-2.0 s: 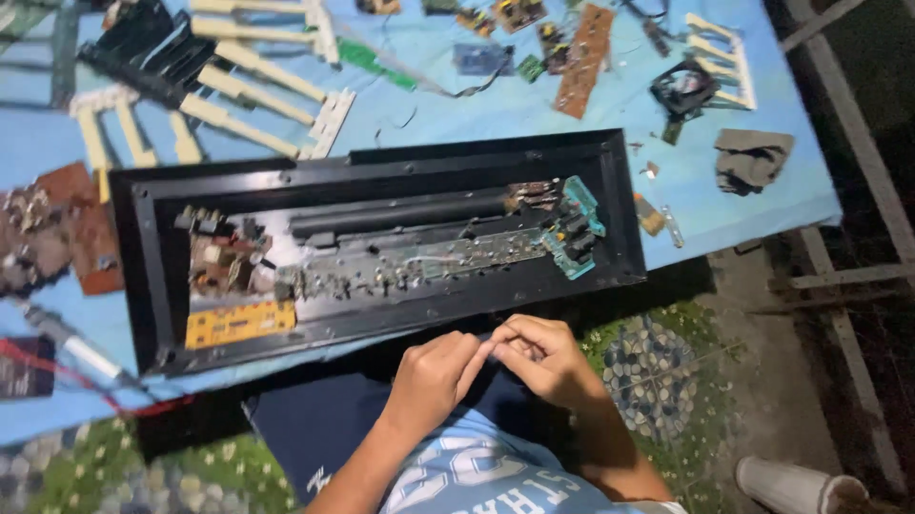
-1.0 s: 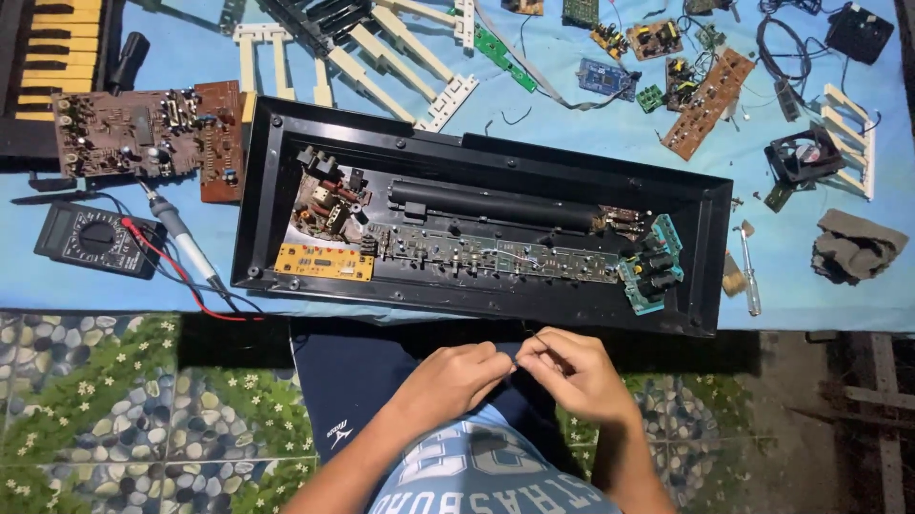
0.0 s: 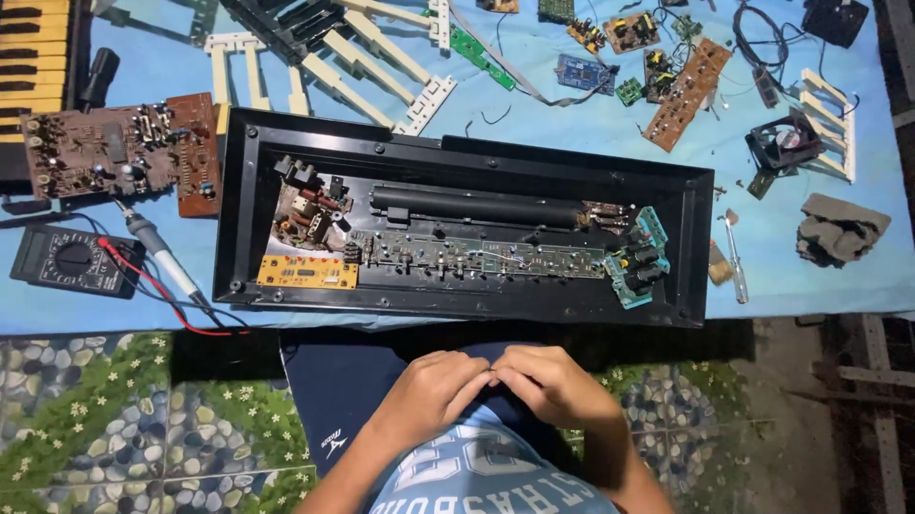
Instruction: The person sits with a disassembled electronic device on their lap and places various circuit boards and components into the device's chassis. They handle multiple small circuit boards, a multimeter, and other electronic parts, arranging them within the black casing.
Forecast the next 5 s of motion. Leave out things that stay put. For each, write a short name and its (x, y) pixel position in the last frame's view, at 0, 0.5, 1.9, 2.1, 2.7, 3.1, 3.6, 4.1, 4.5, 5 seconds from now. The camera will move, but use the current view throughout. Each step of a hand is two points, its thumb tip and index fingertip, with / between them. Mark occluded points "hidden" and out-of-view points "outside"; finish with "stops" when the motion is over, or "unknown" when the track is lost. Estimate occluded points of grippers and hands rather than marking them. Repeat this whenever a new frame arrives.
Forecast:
thin wire: (503, 358) (489, 368) (507, 347) (511, 346) (518, 342) (523, 340) (531, 341) (537, 346) (519, 346) (514, 362)
left hand: (486, 378)/(483, 378) (424, 355)/(437, 358) (399, 345)/(393, 358) (399, 347)/(390, 361) (378, 338)/(373, 361) (383, 339)/(379, 352) (392, 341)/(386, 357) (405, 344)/(396, 364) (385, 340)/(385, 361) (414, 349)/(416, 374)
right hand: (498, 373)/(497, 382) (547, 356)/(533, 370) (645, 363)/(633, 359) (658, 353)/(656, 350) (686, 359)/(681, 353) (709, 347)/(693, 337) (722, 347)/(706, 348) (724, 340)/(713, 358) (665, 338)/(661, 341) (606, 364)/(597, 360)

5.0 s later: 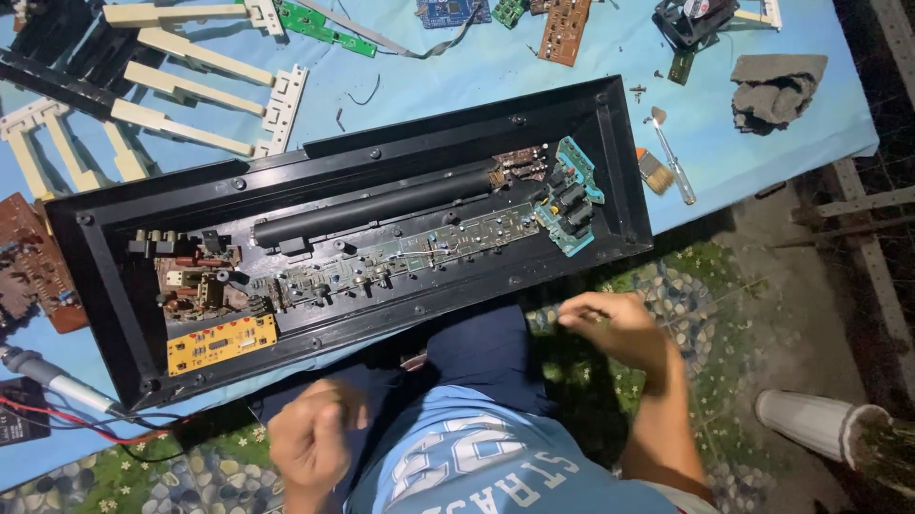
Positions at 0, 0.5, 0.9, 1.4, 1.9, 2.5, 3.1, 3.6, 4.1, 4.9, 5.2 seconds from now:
thin wire: (460, 364) (457, 387) (457, 357) (479, 366) (474, 362) (462, 366) (460, 366) (462, 363) (455, 371) (440, 337) (430, 331)
teal circuit board with black components: (568, 197) (568, 197) (568, 197) (568, 197) (568, 197) (568, 194) (585, 194) (684, 152) (678, 87) (668, 81) (668, 81)
left hand: (335, 406)/(353, 424) (451, 390)/(428, 409) (401, 382)/(397, 401) (468, 388)/(445, 410) (471, 382)/(451, 405) (462, 380)/(437, 405) (458, 381)/(433, 407) (457, 381)/(434, 404) (453, 385)/(431, 410) (450, 389)/(424, 419) (440, 383)/(425, 411)
right hand: (563, 322)/(556, 317) (459, 398)/(458, 387) (514, 334)/(517, 331) (483, 333)/(482, 320) (477, 341)/(482, 332) (562, 237)/(590, 205) (586, 224)/(608, 197) (694, 192)/(721, 166) (685, 104)/(705, 80) outside outside

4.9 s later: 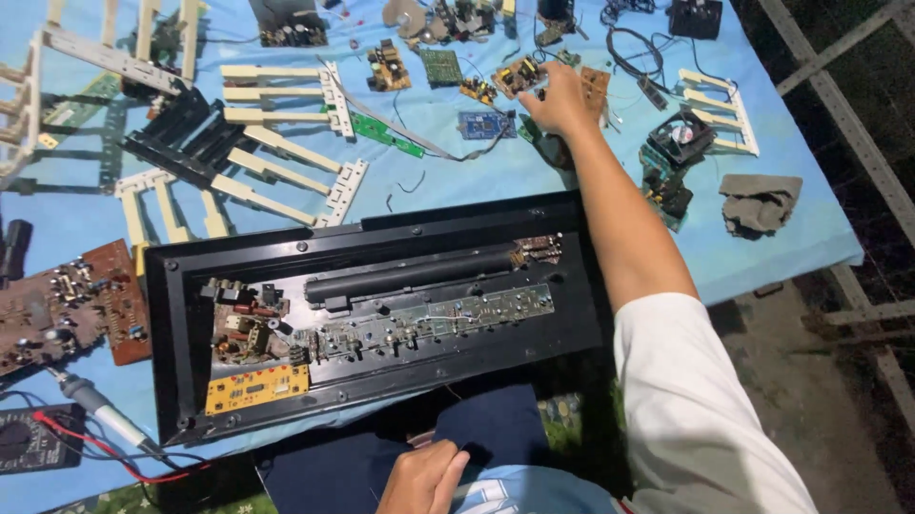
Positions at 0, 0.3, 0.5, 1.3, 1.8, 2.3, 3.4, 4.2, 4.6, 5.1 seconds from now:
tan circuit board with yellow parts and green underside: (519, 76) (518, 72) (516, 70) (540, 60) (600, 263) (588, 276) (583, 284) stops
small dark brown circuit board: (539, 250) (539, 250) (539, 250) (539, 250) (539, 250) (539, 250) (539, 250) (539, 250) (536, 245) (554, 162)
right hand: (519, 93)/(541, 66) (509, 82)/(548, 52) (503, 82)/(550, 56) (533, 96)/(557, 35) (619, 288)/(606, 232) (605, 296)/(593, 255) (603, 307)/(593, 264) (595, 307)/(579, 256) (551, 239)/(551, 217) (574, 156)/(574, 149)

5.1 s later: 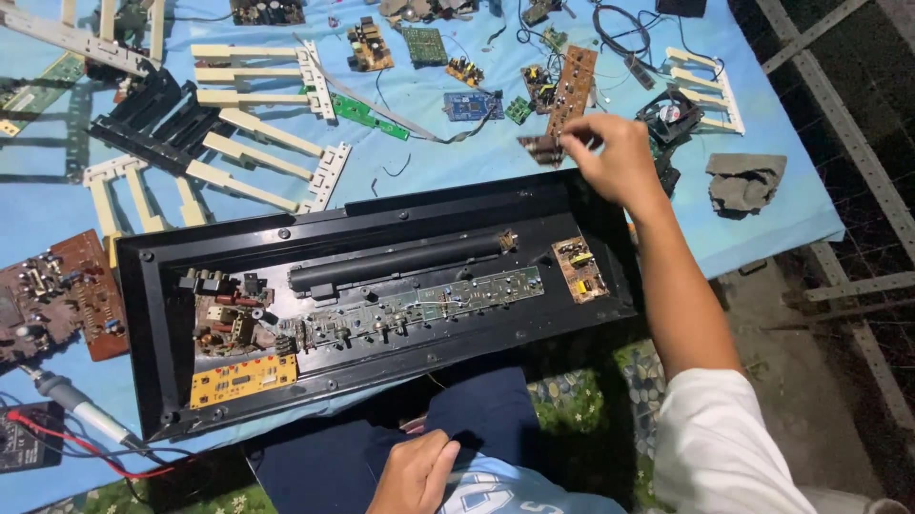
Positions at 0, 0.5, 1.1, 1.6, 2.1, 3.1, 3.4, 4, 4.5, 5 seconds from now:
thin wire: (437, 384) (434, 386) (432, 386) (428, 387) (432, 386) (437, 433) stops
small dark brown circuit board: (543, 146) (478, 142) stops
small blue circuit board: (473, 106) (473, 106) (473, 106) (486, 86) (573, 200) (540, 230) stops
left hand: (454, 442)/(431, 470) (451, 442)/(428, 475) (451, 444)/(433, 476) (448, 446)/(431, 476) (448, 444)/(428, 474) (440, 447)/(424, 477) stops
right hand: (564, 139)/(564, 132) (482, 128)/(489, 130) (496, 122)/(497, 92) (527, 91)/(518, 80) (606, 197)/(604, 188) (564, 244)/(567, 224) (568, 262)/(565, 231) (568, 263)/(566, 238) (560, 261)/(560, 234) (549, 241)/(543, 228)

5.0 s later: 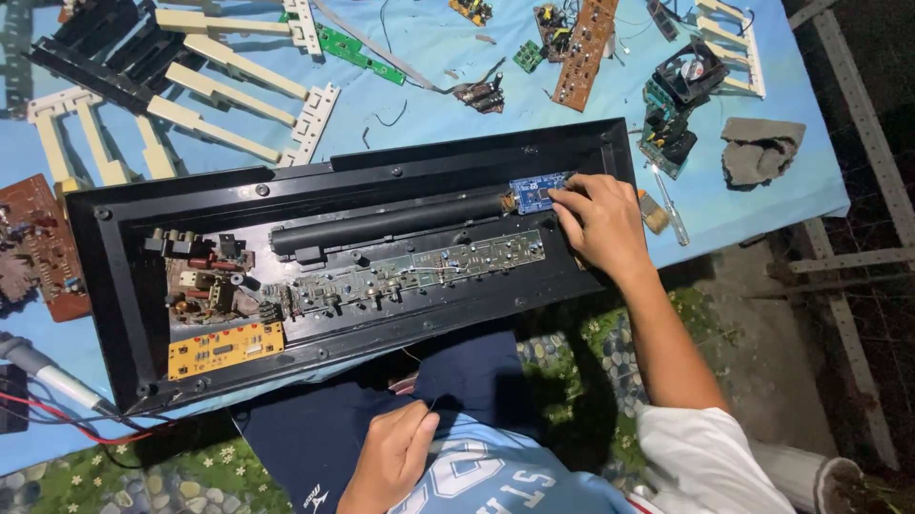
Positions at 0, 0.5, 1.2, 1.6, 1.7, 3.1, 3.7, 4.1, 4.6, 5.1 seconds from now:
thin wire: (433, 403) (432, 400) (432, 399) (430, 396) (431, 395) (433, 392) (401, 344) (444, 298) (441, 290) (459, 297)
tan circuit board with yellow parts and green underside: (575, 243) (575, 225) (583, 232) (582, 230) (582, 230) (586, 228) (585, 243) (525, 309) (500, 308) (482, 309)
left hand: (432, 415)/(413, 443) (430, 415)/(414, 444) (431, 413)/(411, 443) (428, 414)/(411, 444) (428, 413)/(411, 444) (429, 413)/(410, 442) (388, 369)/(418, 364) (469, 328)/(470, 305) (461, 314)/(456, 323) (437, 309)/(452, 330)
right hand: (557, 207)/(552, 193) (564, 220)/(569, 199) (573, 215)/(577, 207) (578, 247)/(570, 207) (580, 249)/(571, 213) (599, 244)/(582, 235) (620, 227)/(595, 226) (572, 274)/(532, 276) (539, 283)/(510, 275) (516, 281)/(505, 274)

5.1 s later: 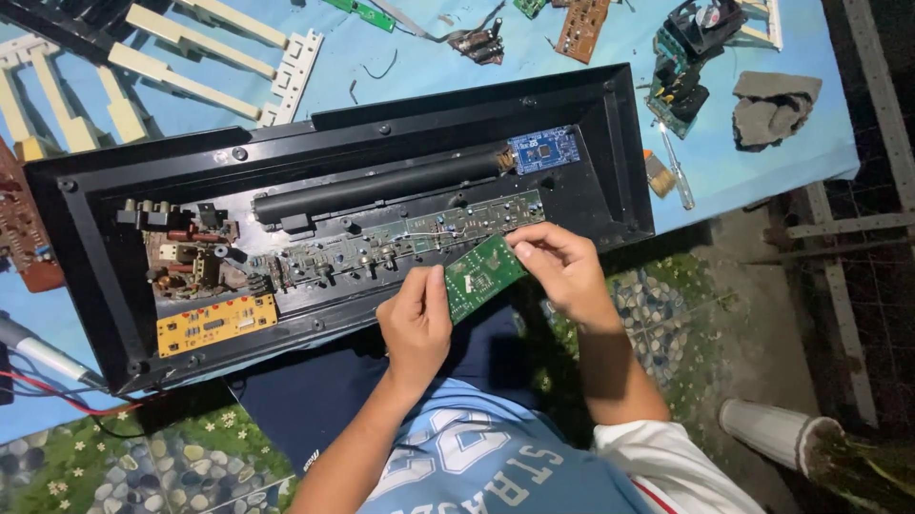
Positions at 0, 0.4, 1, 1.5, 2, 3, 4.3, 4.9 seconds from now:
thin wire: (457, 261) (472, 267) (472, 264) hidden hidden (451, 256) (324, 252) (344, 250)
tan circuit board with yellow parts and green underside: (482, 274) (482, 268) (484, 270) (480, 284) (456, 276) (465, 260) (378, 272) (389, 266)
left hand: (435, 275)/(450, 296) (460, 288)/(455, 295) (467, 292)/(456, 292) (444, 294)/(448, 296) (401, 279)/(424, 291) (453, 283)/(446, 285) (326, 291)/(347, 292) (336, 283)/(359, 294)
right hand: (517, 245)/(506, 238) (506, 247)/(506, 243) (507, 246)/(507, 250) (521, 250)/(518, 247) (497, 296)/(512, 303) (480, 255)/(482, 250) (462, 269)/(462, 269) (445, 346)/(433, 322)

